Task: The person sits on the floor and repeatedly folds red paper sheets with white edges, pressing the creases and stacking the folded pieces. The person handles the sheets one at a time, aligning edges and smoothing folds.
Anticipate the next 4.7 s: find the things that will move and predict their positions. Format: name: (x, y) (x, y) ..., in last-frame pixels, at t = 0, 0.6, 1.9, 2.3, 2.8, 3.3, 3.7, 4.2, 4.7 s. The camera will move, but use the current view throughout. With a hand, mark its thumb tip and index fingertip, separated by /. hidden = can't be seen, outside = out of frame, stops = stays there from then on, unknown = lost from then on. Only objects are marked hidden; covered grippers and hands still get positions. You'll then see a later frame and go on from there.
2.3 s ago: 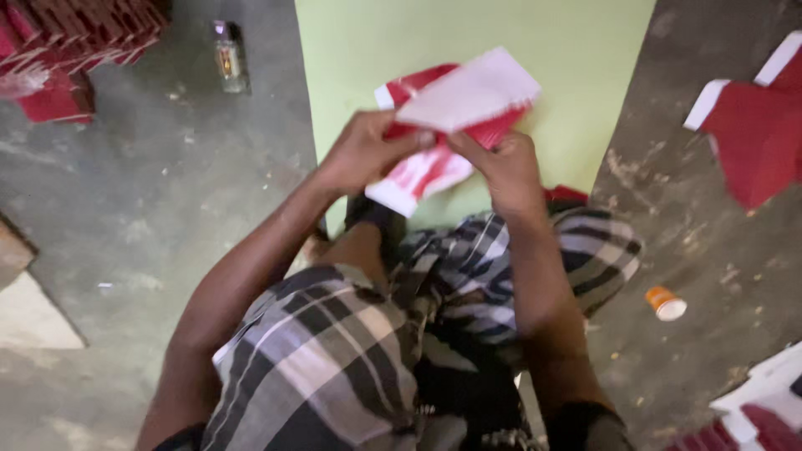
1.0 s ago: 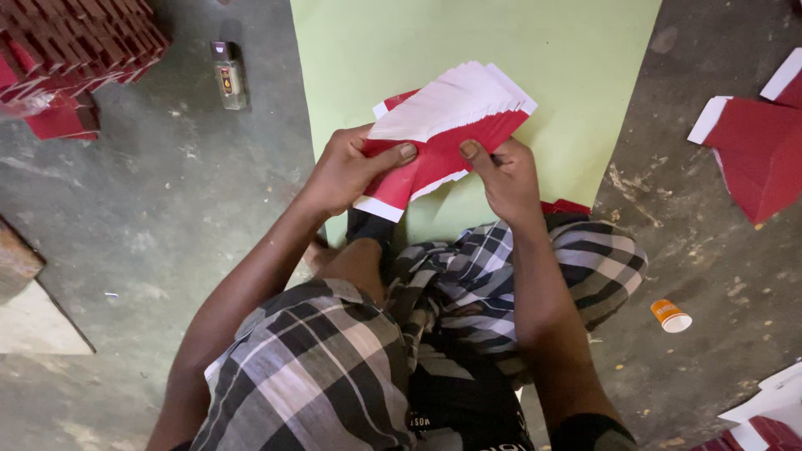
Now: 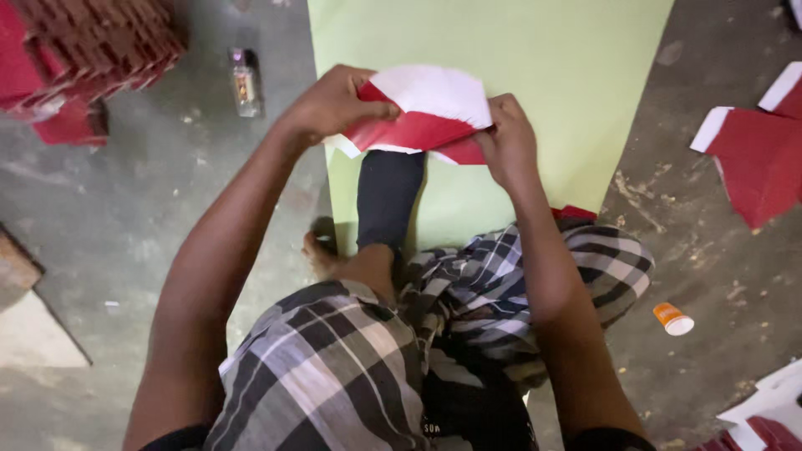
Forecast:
left hand: (391, 109)/(393, 100) (393, 109)/(389, 97) (405, 172)/(409, 122) (406, 168)/(407, 119) (408, 170)/(408, 119) (406, 174)/(405, 121) stops
right hand: (473, 132)/(472, 111) (478, 125)/(472, 115) (459, 116)/(464, 98) (454, 115)/(463, 97) (455, 114)/(460, 98) (453, 116)/(461, 99) (446, 117)/(457, 97) stops

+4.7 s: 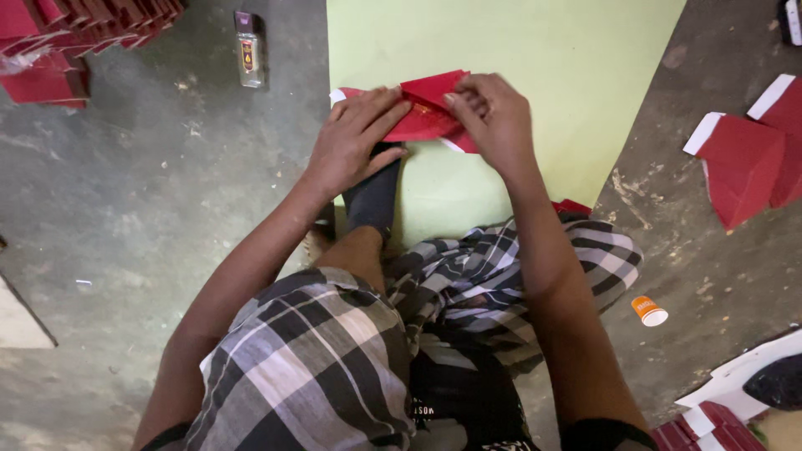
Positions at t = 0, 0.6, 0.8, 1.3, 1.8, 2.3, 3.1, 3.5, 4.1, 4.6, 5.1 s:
left hand: (405, 155)/(406, 102) (406, 158)/(406, 102) (406, 160)/(407, 104) (408, 160)/(407, 100) (408, 157)/(403, 98) (404, 156)/(398, 97) (405, 154)/(396, 96) (405, 154)/(396, 101) (382, 143)/(396, 102) (380, 140)/(395, 104) (380, 134)/(395, 101)
right hand: (449, 98)/(460, 81) (446, 100)/(460, 80) (445, 96)/(457, 79) (440, 94)/(454, 72) (441, 95)/(451, 77) (439, 89)/(452, 75) (433, 91)/(443, 72) (426, 89)/(441, 72) (432, 97)/(442, 76) (427, 91)/(438, 72) (420, 88)/(436, 67)

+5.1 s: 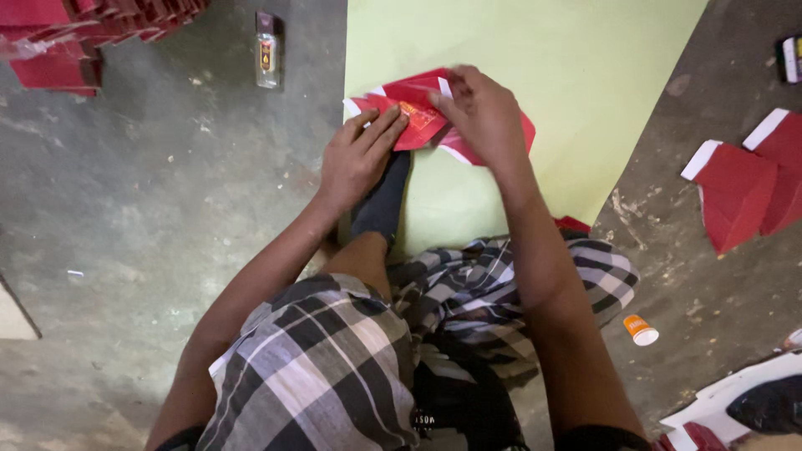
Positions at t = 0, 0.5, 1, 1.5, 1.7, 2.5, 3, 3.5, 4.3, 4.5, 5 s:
left hand: (386, 140)/(404, 109) (388, 142)/(399, 107) (384, 140)/(394, 107) (380, 140)/(389, 106) (379, 142)/(389, 107) (377, 138)/(382, 104) (378, 136)/(379, 104) (377, 137)/(377, 105) (377, 134)/(373, 103) (375, 133)/(371, 104) (372, 130)/(367, 102)
right hand: (430, 98)/(446, 79) (427, 100)/(440, 79) (423, 100)/(437, 77) (424, 98)/(435, 81) (416, 96)/(431, 77) (417, 95)/(429, 79) (412, 96)/(427, 75) (407, 96)/(421, 76) (400, 94)/(413, 75) (399, 95)/(411, 75) (413, 90)/(415, 82)

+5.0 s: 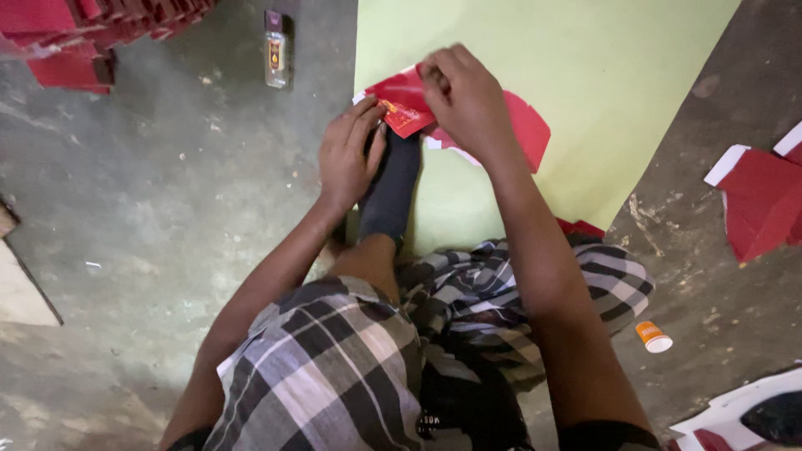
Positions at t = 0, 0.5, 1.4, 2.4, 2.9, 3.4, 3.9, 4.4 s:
stack of red paper sheets with white edges: (430, 110) (433, 110) (457, 117) (418, 90) (446, 121) (435, 133) (488, 165) (486, 166)
left hand: (383, 129)/(377, 100) (386, 127)/(382, 93) (383, 122)/(384, 85) (412, 109)/(406, 59) (423, 144)/(442, 88) (447, 140)/(425, 117) (473, 169)/(481, 164) (463, 171)/(474, 162)
right hand: (425, 89)/(427, 81) (430, 94)/(427, 72) (358, 88)/(358, 55) (419, 112)/(443, 69) (457, 153)/(490, 118) (480, 71)/(446, 94) (510, 157)/(578, 126) (541, 180)/(560, 150)

